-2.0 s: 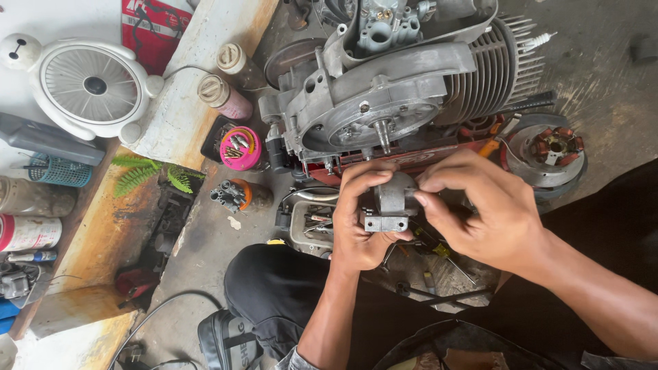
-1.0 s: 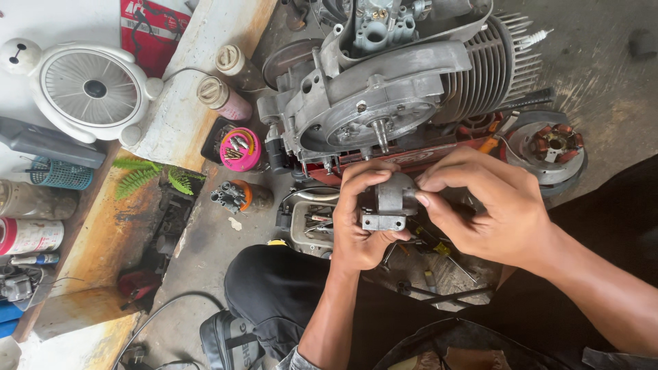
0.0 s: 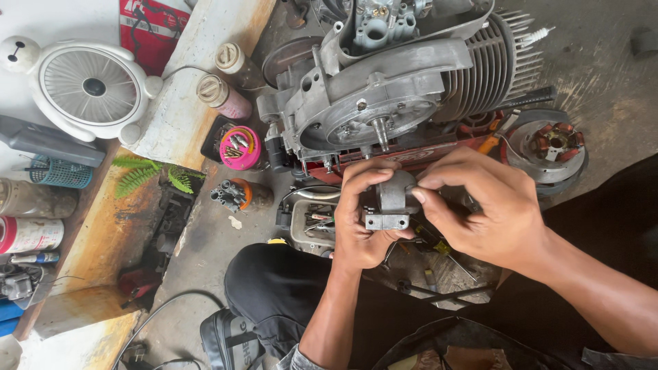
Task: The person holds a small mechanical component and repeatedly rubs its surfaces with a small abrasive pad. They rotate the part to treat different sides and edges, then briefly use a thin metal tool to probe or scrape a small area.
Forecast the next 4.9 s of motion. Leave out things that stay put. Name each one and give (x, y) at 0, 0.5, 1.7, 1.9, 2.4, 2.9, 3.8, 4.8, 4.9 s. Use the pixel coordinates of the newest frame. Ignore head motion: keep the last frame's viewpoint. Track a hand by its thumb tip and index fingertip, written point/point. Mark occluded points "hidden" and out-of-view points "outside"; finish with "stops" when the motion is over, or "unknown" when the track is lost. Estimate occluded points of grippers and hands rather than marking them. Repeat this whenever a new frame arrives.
small grey cast-metal housing with two-hole flange: (392, 200) (391, 201) (394, 204) (394, 206) (395, 207) stops
thin dark grey abrasive strip: (414, 189) (415, 194) (416, 197) (415, 199) (419, 205) (421, 210) (424, 214) stops
left hand: (411, 232)/(387, 175) (409, 233)/(389, 176) (414, 228)/(388, 180) (417, 232)/(388, 181) (420, 232)/(392, 184) (420, 240)/(394, 186) (425, 236)/(394, 187) (423, 242)/(396, 187) (421, 242)/(394, 187)
right hand: (418, 190)/(428, 183) (420, 196)/(428, 191) (420, 201)/(425, 193) (418, 203)/(424, 196) (425, 208)/(425, 203) (426, 218)/(424, 210) (428, 216)/(423, 213) (428, 219)/(422, 214) (434, 218)/(425, 218)

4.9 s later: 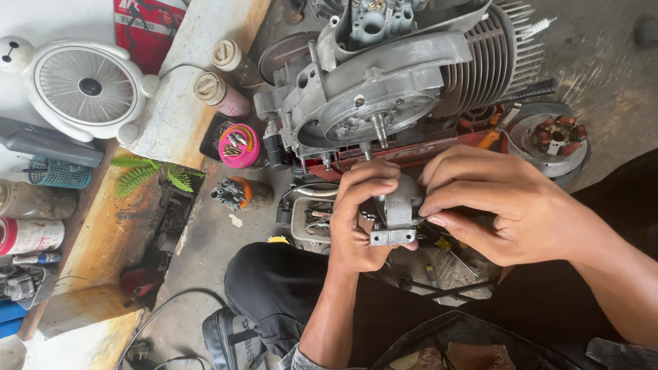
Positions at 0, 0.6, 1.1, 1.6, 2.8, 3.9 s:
right hand: (433, 216)/(424, 216) (426, 213)/(420, 211) (427, 214)/(422, 212) (427, 213)/(424, 211) (426, 209)/(420, 206) (425, 205)/(425, 208)

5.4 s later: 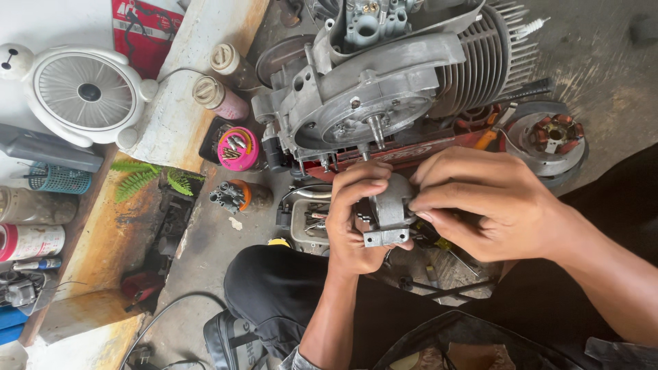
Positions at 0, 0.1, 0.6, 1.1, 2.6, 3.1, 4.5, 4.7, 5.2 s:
small grey cast-metal housing with two-hole flange: (389, 211) (387, 208) (373, 202) (378, 204) (385, 199) stops
thin dark grey abrasive strip: (413, 211) (414, 212) (431, 199) (419, 194) (414, 190) (415, 187) (423, 185) (417, 185) (429, 178)
left hand: (415, 243)/(381, 187) (411, 243)/(380, 185) (392, 234)/(369, 175) (395, 242)/(372, 177) (408, 228)/(379, 173) (408, 228)/(381, 173) (403, 230)/(377, 169) (407, 228)/(383, 171) (397, 233)/(379, 168)
right hand: (421, 206)/(418, 207) (419, 209)/(416, 209) (427, 200)/(395, 195) (425, 206)/(414, 183) (412, 191)/(414, 183) (413, 187)/(416, 179) (414, 191)/(417, 180) (412, 187)/(414, 179) (425, 183)/(425, 169)

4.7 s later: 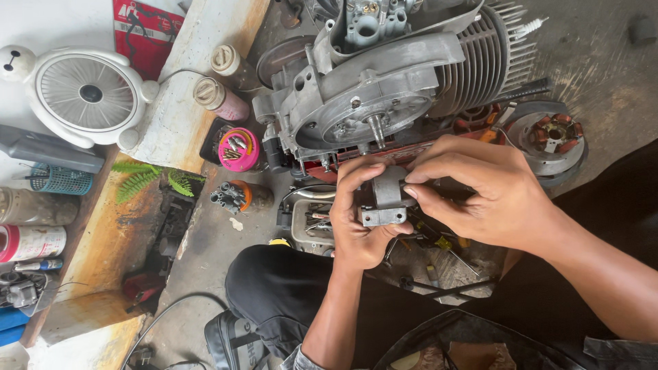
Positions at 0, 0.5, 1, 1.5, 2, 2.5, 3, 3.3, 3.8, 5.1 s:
small grey cast-metal housing with two-hole flange: (387, 196) (384, 195) (374, 195) (376, 196) (374, 196) (378, 194) (372, 193) (377, 195) (380, 195) (386, 200)
thin dark grey abrasive strip: (416, 184) (428, 177) (427, 187) (431, 184) (427, 186) (422, 189) (426, 189) (415, 189) (413, 195) (417, 200)
left hand: (406, 226)/(382, 170) (396, 231)/(378, 167) (377, 231)/(376, 163) (386, 231)/(377, 164) (386, 231)/(374, 166) (391, 228)/(376, 164) (381, 225)/(370, 163) (387, 227)/(375, 167) (391, 227)/(379, 167) (397, 235)/(388, 174)
right hand: (411, 186)/(413, 178) (424, 182)/(424, 169) (412, 203)/(407, 194) (416, 202)/(416, 196) (412, 200)/(410, 192) (417, 191)/(410, 179) (411, 199)/(403, 186) (412, 201)/(407, 194) (414, 201)/(404, 192) (420, 201)/(410, 200)

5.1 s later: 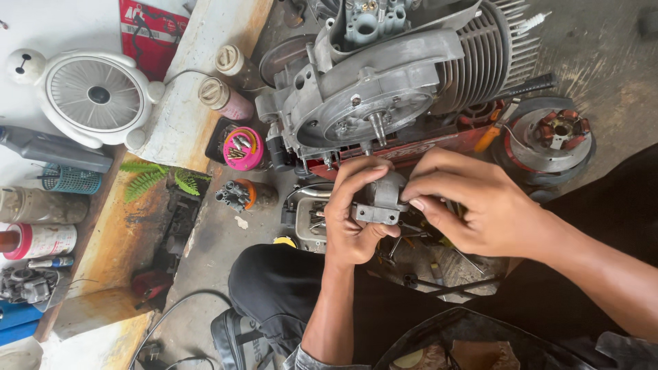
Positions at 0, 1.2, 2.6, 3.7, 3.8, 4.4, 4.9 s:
thin dark grey abrasive strip: (414, 197) (411, 198) (411, 198) (413, 197) (416, 195) (438, 204) (458, 190)
left hand: (393, 232)/(385, 171) (394, 229)/(383, 170) (395, 229)/(386, 169) (396, 225)/(390, 169) (396, 227)/(390, 169) (380, 241)/(374, 180) (379, 237)/(381, 173)
right hand: (417, 198)/(407, 197) (418, 199)/(408, 190) (419, 198)/(407, 194) (421, 195)/(410, 193) (418, 195)/(408, 196) (433, 206)/(398, 207) (456, 196)/(425, 204)

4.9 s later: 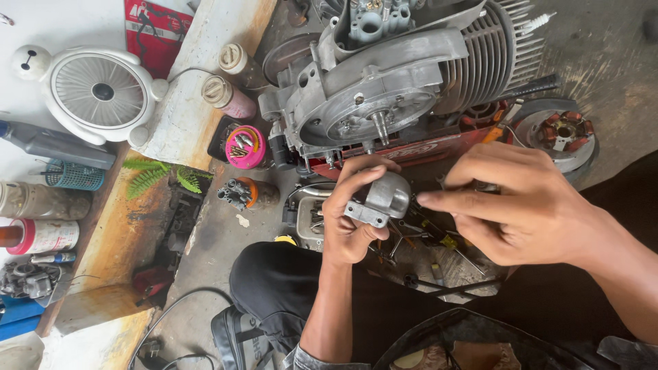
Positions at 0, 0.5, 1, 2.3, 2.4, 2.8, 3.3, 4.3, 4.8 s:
small grey cast-metal housing with two-hole flange: (381, 198) (383, 193) (383, 191) (383, 194) (383, 194) (386, 192) stops
thin dark grey abrasive strip: (461, 190) (435, 192) (414, 191) (437, 190) (431, 195) (413, 196) (431, 179) (428, 191) (422, 194)
left hand: (380, 235)/(384, 172) (384, 227)/(388, 163) (387, 223)/(389, 160) (369, 220)/(386, 164) (371, 220)/(386, 164) (389, 224)/(392, 162) (387, 216)/(394, 156) (394, 222)/(387, 159) (393, 219)/(389, 157)
right hand: (458, 195)/(427, 203) (425, 202)/(413, 189) (421, 200)/(409, 192) (434, 195)/(429, 182) (429, 199)/(423, 188) (419, 202)/(414, 194) (444, 179)/(436, 177) (416, 202)/(411, 194) (418, 196)/(413, 191)

